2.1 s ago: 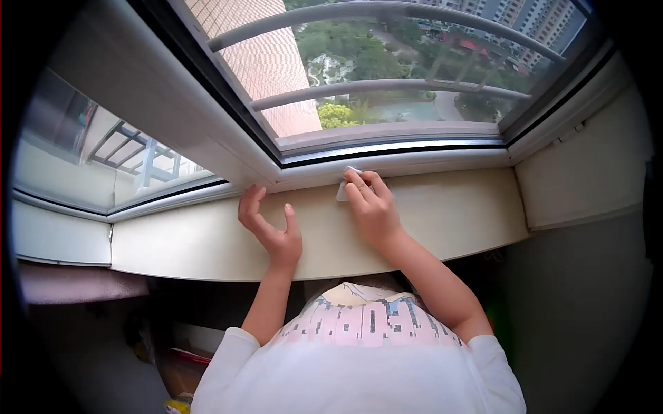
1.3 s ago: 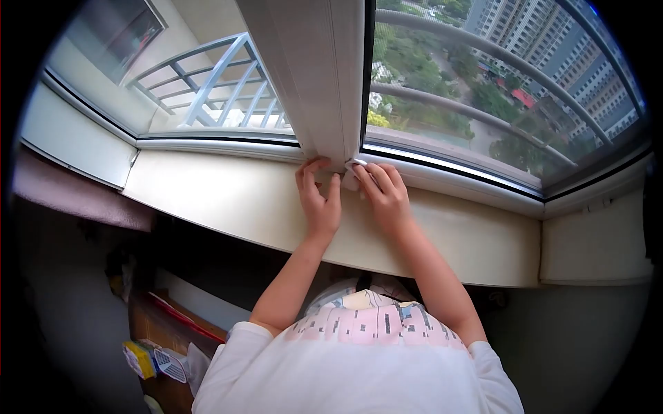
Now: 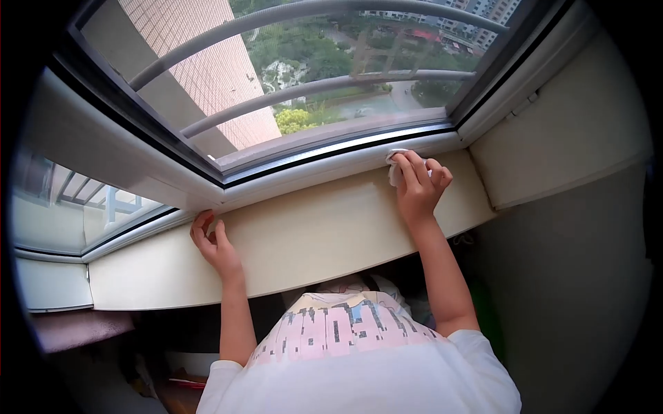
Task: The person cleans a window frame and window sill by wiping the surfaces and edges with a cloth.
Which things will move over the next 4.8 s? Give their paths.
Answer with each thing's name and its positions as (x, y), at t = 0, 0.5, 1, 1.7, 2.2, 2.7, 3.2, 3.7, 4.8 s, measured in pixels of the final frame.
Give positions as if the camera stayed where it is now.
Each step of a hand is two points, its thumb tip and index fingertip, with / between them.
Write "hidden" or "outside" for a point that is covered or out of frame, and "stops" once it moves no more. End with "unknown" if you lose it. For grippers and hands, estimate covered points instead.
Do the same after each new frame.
white wiping cloth: (396, 169) (457, 155) (340, 182) (234, 207) (242, 203) (238, 204) (228, 208) (239, 205) (310, 179)
right hand: (404, 167)/(397, 156) (464, 156)/(462, 144) (350, 181)/(340, 173) (244, 205)/(232, 191) (246, 198)/(237, 185) (247, 200)/(233, 187) (240, 203)/(224, 190) (250, 201)/(234, 186) (317, 173)/(307, 161)

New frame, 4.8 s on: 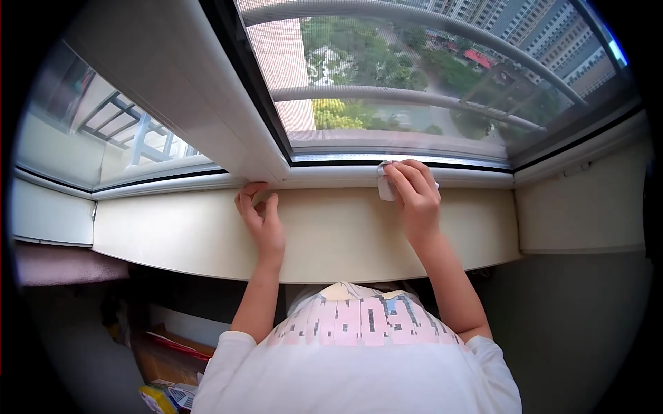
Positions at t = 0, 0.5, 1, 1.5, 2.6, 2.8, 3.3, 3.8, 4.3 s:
white wiping cloth: (385, 182) (387, 181) (305, 184) (318, 184) (436, 185) (398, 183) (411, 186) (449, 186) (477, 187)
left hand: (272, 196)/(264, 185) (271, 196)/(265, 186) (272, 195)/(265, 185) (272, 196)/(265, 184) (321, 213)/(324, 198) (339, 217)/(349, 190) stops
right hand: (393, 178)/(390, 164) (393, 181)/(388, 164) (314, 186)/(300, 169) (325, 183)/(315, 168) (444, 181)/(441, 170) (405, 181)/(400, 171) (421, 180)/(418, 171) (457, 179)/(458, 172) (483, 182)/(484, 174)

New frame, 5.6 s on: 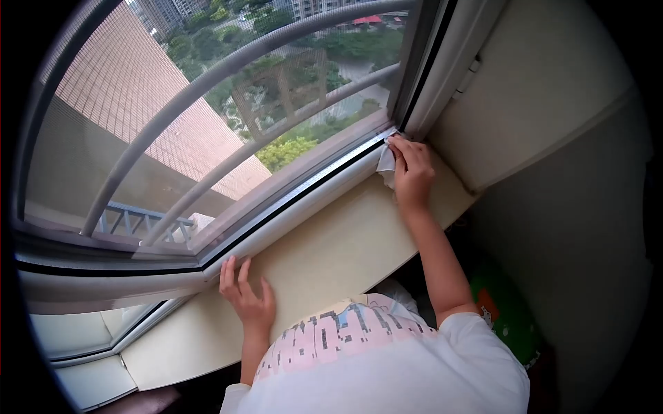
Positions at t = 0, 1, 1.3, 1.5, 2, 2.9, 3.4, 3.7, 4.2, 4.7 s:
white wiping cloth: (387, 161) (375, 173) (391, 159) (400, 154) (399, 155) (400, 154) (393, 166) (377, 171) (339, 192) (278, 234)
left hand: (259, 280)/(247, 261) (253, 283)/(243, 266) (253, 282)/(242, 266) (252, 281)/(242, 266) (251, 281)/(241, 265) (250, 282)/(240, 267) (249, 283)/(239, 268) (249, 283)/(239, 269) (244, 284)/(234, 271) (215, 294)/(182, 297)
right hand: (393, 146)/(392, 138) (383, 164)/(375, 156) (400, 151)/(393, 142) (404, 147)/(398, 137) (407, 142)/(402, 137) (403, 144)/(401, 134) (396, 153)/(391, 141) (382, 161)/(374, 151) (341, 184)/(331, 179) (285, 227)/(271, 223)

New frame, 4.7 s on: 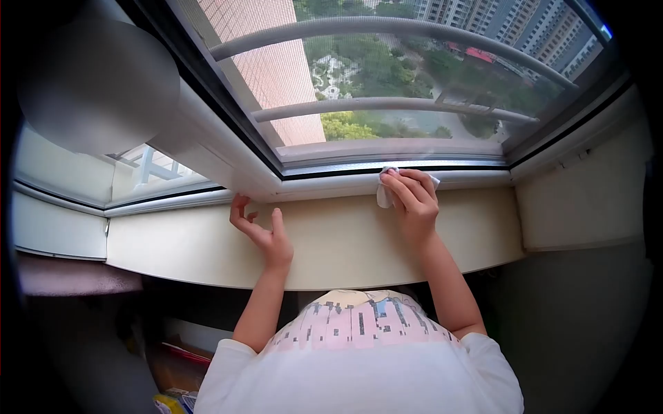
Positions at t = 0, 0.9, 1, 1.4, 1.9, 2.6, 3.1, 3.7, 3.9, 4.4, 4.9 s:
white wiping cloth: (385, 188) (278, 201) (278, 208) (269, 197) (261, 195) (231, 153) (204, 128) (205, 133) (210, 135) (174, 114) (183, 109)
left hand: (275, 210)/(240, 194) (278, 215)/(246, 194) (277, 214)/(248, 193) (272, 217)/(247, 192) (265, 218)/(248, 196) (281, 211)/(253, 195) (283, 213)/(255, 197) (278, 214)/(252, 193) (279, 215)/(252, 193) (282, 216)/(256, 195) (281, 214)/(256, 196)
right hand: (392, 186)/(388, 175) (289, 198)/(284, 190) (286, 192)/(285, 183) (279, 190)/(280, 177) (274, 177)/(271, 168) (238, 153)/(238, 131) (219, 126)/(208, 105) (224, 122)/(209, 108) (226, 126)/(209, 110) (189, 93)/(177, 77) (209, 100)/(183, 94)

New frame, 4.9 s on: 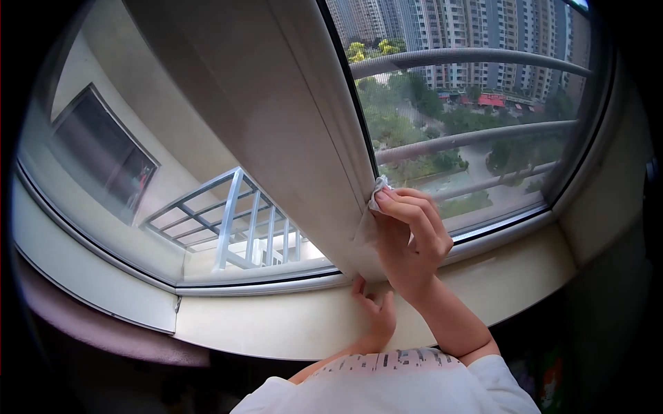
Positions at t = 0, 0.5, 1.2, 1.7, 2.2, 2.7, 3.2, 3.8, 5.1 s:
white wiping cloth: (371, 207) (366, 195) (339, 119) (310, 77) hidden hidden (364, 194) (322, 87) (387, 279)
left hand: (386, 290)/(360, 278) (389, 289)/(360, 277) (390, 295)/(361, 279) (389, 290)/(360, 274) (389, 290)/(360, 274) (386, 289)/(359, 274) (388, 291)/(359, 280) (388, 291)/(359, 275) (352, 292)/(354, 279)
right hand: (385, 201)/(381, 197) (372, 188)/(370, 179) (358, 106)/(345, 86) (337, 39)/(317, 25) unknown

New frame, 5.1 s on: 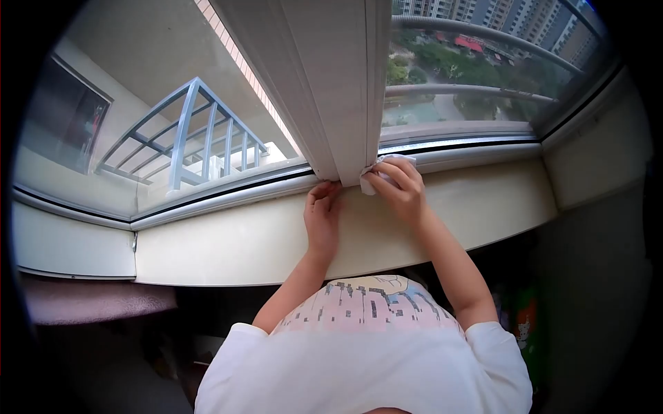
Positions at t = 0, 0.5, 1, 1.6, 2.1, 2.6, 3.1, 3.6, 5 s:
white wiping cloth: (371, 179) (365, 180) (363, 180) (366, 171) (367, 136) (362, 110) (370, 86) (366, 55) hidden
left hand: (326, 198)/(327, 183) (335, 201)/(336, 192) (347, 205)/(350, 198) (348, 204)/(352, 200) (352, 210)/(355, 205) (349, 208)/(351, 201) (352, 208)/(355, 202) (350, 211)/(355, 205) (351, 208)/(345, 192)
right hand: (379, 182)/(370, 172) (376, 174)/(376, 169) (374, 173)/(378, 168) (376, 159)/(379, 154) (375, 130)/(384, 126) (376, 102)/(382, 93) (378, 74)/(388, 66) (377, 39)/(391, 35) unknown

